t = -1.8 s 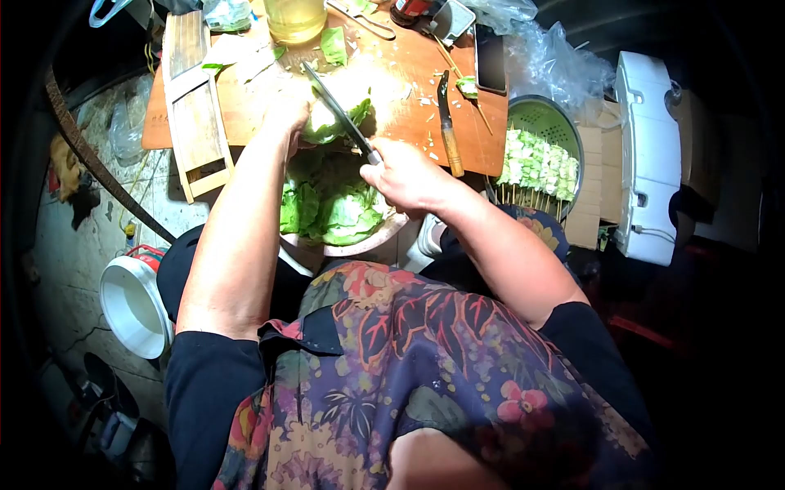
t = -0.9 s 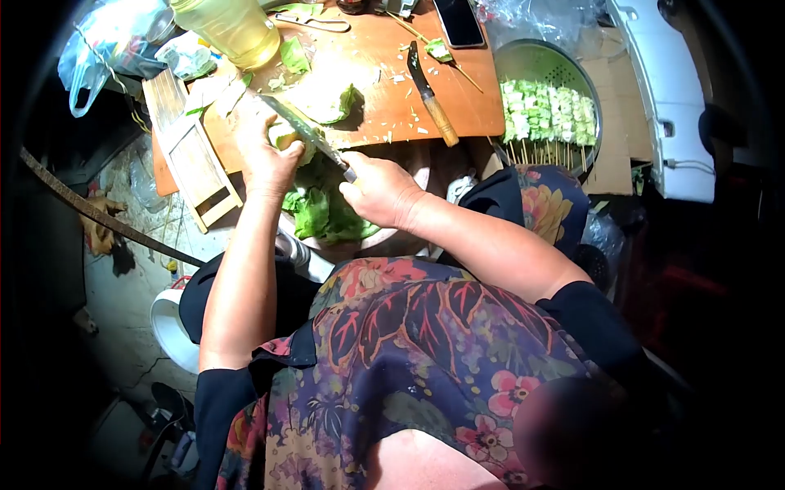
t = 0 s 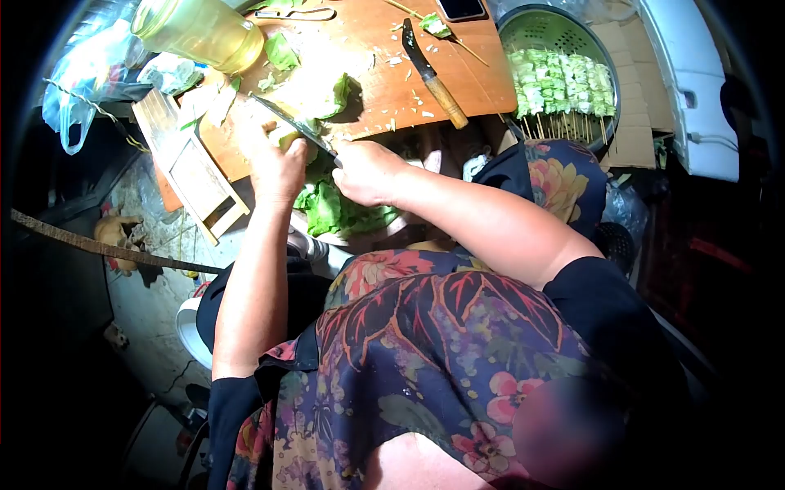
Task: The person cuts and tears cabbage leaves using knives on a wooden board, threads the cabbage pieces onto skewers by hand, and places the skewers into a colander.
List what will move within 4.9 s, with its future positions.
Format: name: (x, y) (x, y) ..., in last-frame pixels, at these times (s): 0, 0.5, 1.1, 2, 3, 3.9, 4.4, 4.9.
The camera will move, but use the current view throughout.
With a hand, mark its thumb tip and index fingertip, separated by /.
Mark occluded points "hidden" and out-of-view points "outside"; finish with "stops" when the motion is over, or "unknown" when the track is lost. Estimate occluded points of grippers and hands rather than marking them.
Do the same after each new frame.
cleaver with wooden handle: (304, 130) (302, 144) (378, 72) (336, 107) (324, 101) hidden hidden hidden
narrow green cabbage wedge: (286, 136) (236, 131) (222, 154) stops
large leafy cabbage chunk: (320, 91) (320, 91) (320, 91) (319, 93) (267, 131) (274, 393) (291, 394) (281, 380)
left hand: (293, 140)/(266, 121) (223, 113)/(201, 97) (285, 115)/(270, 98) (322, 96)/(310, 87) (249, 144)/(244, 133) (267, 418)/(244, 399) (280, 421)/(254, 400) (273, 406)/(250, 389)
right hand: (337, 172)/(346, 159) (346, 188)/(346, 161) (394, 129)/(393, 111) (381, 167)/(385, 144) (349, 136)/(342, 105) (345, 175)/(327, 160) (362, 138)/(347, 121) (257, 298)/(239, 285)

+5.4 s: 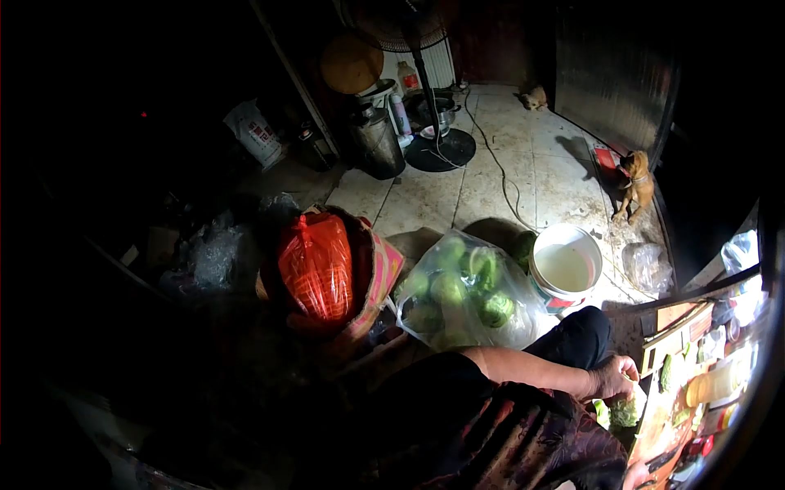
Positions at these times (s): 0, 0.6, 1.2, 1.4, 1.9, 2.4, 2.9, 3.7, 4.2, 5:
large leafy cabbage chunk: (627, 408) (627, 407) (632, 393) (632, 385) (648, 384) (643, 414) (669, 431) (660, 426) stops
left hand: (629, 397)/(635, 380) (628, 396)/(634, 380) (629, 385)/(631, 368) (624, 386)/(626, 368) (625, 407)/(636, 384) (635, 424)/(646, 406) (671, 438)/(673, 420) (669, 427)/(672, 417) stops
right hand: (637, 444)/(647, 437) (639, 445)/(649, 439) (634, 411)/(618, 401) (633, 403)/(616, 382) (645, 402)/(636, 386) (627, 433)/(641, 410) (662, 449)/(669, 451) (666, 436)/(668, 441) stops

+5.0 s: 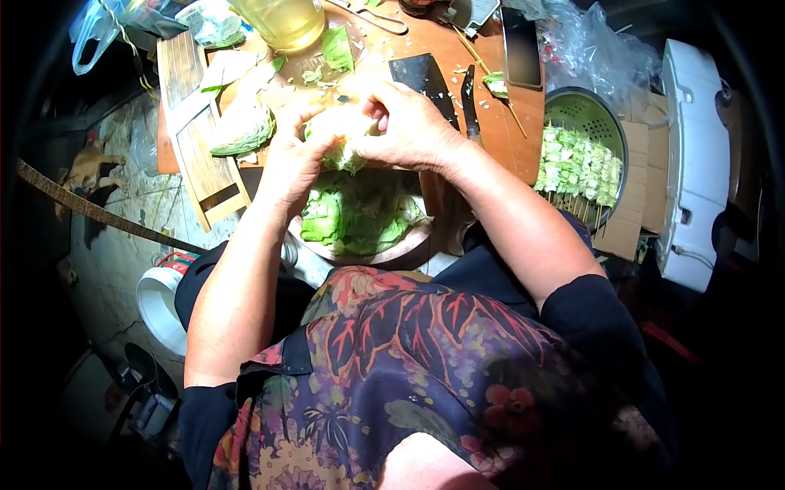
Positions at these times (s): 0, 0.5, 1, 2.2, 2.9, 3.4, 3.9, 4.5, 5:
cleaver with wooden handle: (428, 98) (428, 98) (428, 98) (428, 98) (404, 133) (392, 138) (394, 129) (392, 142) (391, 146)
large leafy cabbage chunk: (339, 135) (336, 142) (334, 144) (286, 119) stops
left hand: (337, 134)/(326, 110) (335, 151)/(323, 114) (328, 152)/(321, 115) (352, 147)/(335, 122) (372, 136)/(361, 133) (372, 133)/(360, 129) (362, 133)/(354, 125) (365, 119)/(352, 110) (369, 118)/(361, 106)
right hand: (358, 140)/(374, 113) (358, 145)/(372, 121) (357, 154)/(366, 122) (398, 142)/(392, 122) (413, 193)/(425, 152) (407, 208)/(400, 174) (401, 186)/(396, 156) (423, 211)/(420, 171) (430, 212)/(424, 174)

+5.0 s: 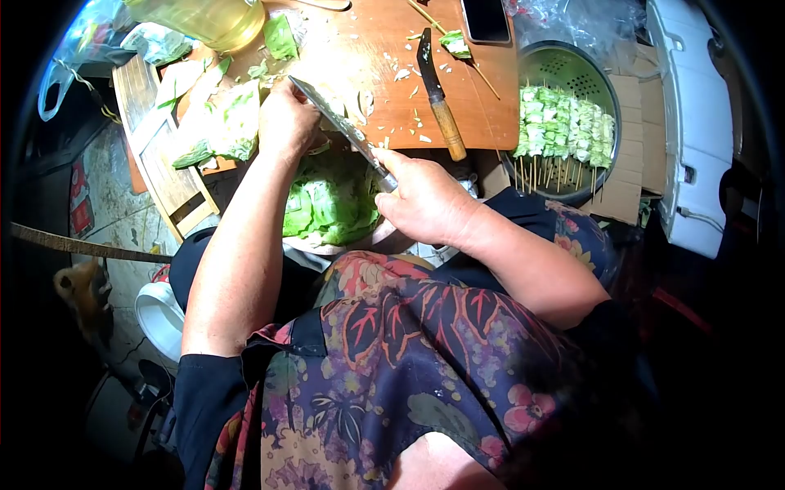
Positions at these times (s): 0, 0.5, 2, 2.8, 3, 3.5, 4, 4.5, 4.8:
cleaver with wooden handle: (343, 127) (340, 113) (328, 125) (360, 101) (356, 113) (344, 108) (374, 72) (363, 78) (363, 78)
left hand: (317, 102)/(308, 91) (318, 102)/(303, 96) (301, 108)/(296, 115) (329, 101)/(327, 105) (329, 102)/(326, 108) (330, 102)/(327, 107) (310, 103)/(311, 97) (297, 103)/(304, 101) (276, 105)/(281, 98)
right hand: (386, 194)/(378, 153) (384, 168)/(366, 140) (365, 176)/(353, 140) (386, 170)/(383, 133) (390, 180)/(387, 145) (379, 164)/(375, 134) (390, 132)/(400, 90) (467, 64)/(474, 57) (470, 65)/(473, 68)

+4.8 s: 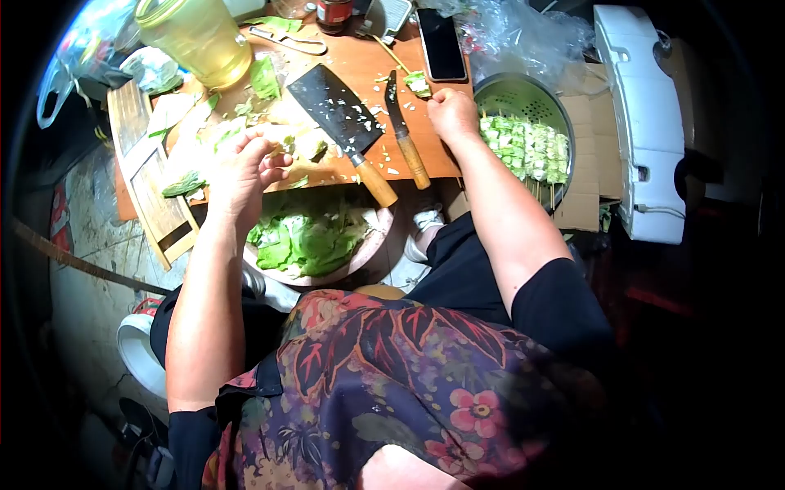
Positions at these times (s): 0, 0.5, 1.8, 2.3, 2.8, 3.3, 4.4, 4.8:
bamboo skewer with cabbage pieces: (417, 83) (288, 177) (263, 167) (292, 114) (320, 110) (307, 133) (293, 134) (345, 96)
left hand: (267, 138)/(270, 133) (215, 135)/(216, 131) (260, 150)/(257, 146) (262, 141)/(262, 133) (314, 144)/(300, 140) (261, 101)/(263, 97) (250, 127)/(264, 106) (222, 133)/(214, 119)
right hand: (431, 102)/(433, 104) (339, 201)/(342, 196) (312, 172)/(319, 175) (326, 141)/(332, 144) (349, 145)/(346, 151) (343, 173)/(343, 175) (327, 171)/(334, 178) (368, 128)/(368, 132)

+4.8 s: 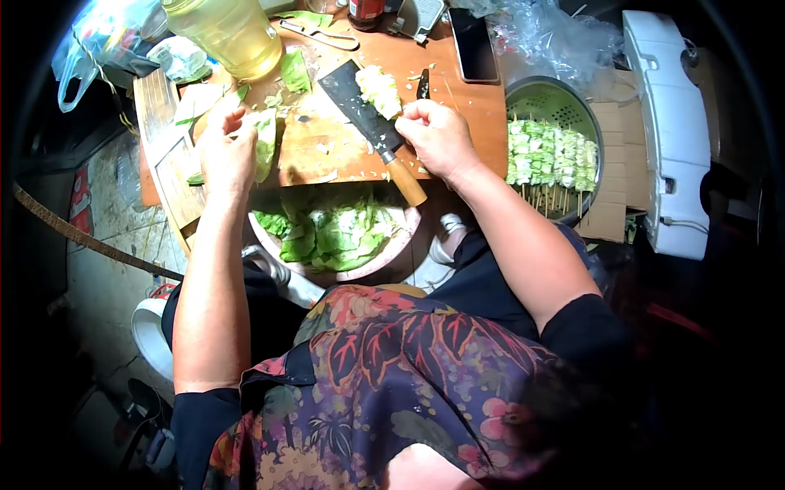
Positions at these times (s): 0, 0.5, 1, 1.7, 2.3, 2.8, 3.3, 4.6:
cleaver with wooden handle: (369, 119) (369, 119) (374, 116) (317, 162) (321, 154) (334, 149) (320, 156) (333, 145)
large leafy cabbage chunk: (256, 142) (255, 146) (283, 158) (292, 153) (291, 156) (299, 147) (300, 147) (310, 137)
bamboo skewer with cabbage pieces: (379, 92) (404, 93) stops
left hand: (251, 124)/(244, 109) (252, 156)/(233, 136) (275, 155)/(265, 140) (286, 148)/(274, 132) (275, 153)/(261, 135) (289, 141)/(272, 133) (292, 139)/(275, 135) (302, 147)/(296, 131)
right hand: (400, 125)/(400, 130) (436, 119)/(442, 103) (394, 172)/(395, 132) (359, 217)/(351, 186) (356, 202)/(347, 179) (363, 198)/(355, 169) (366, 209)/(349, 185) (368, 210)/(363, 179)

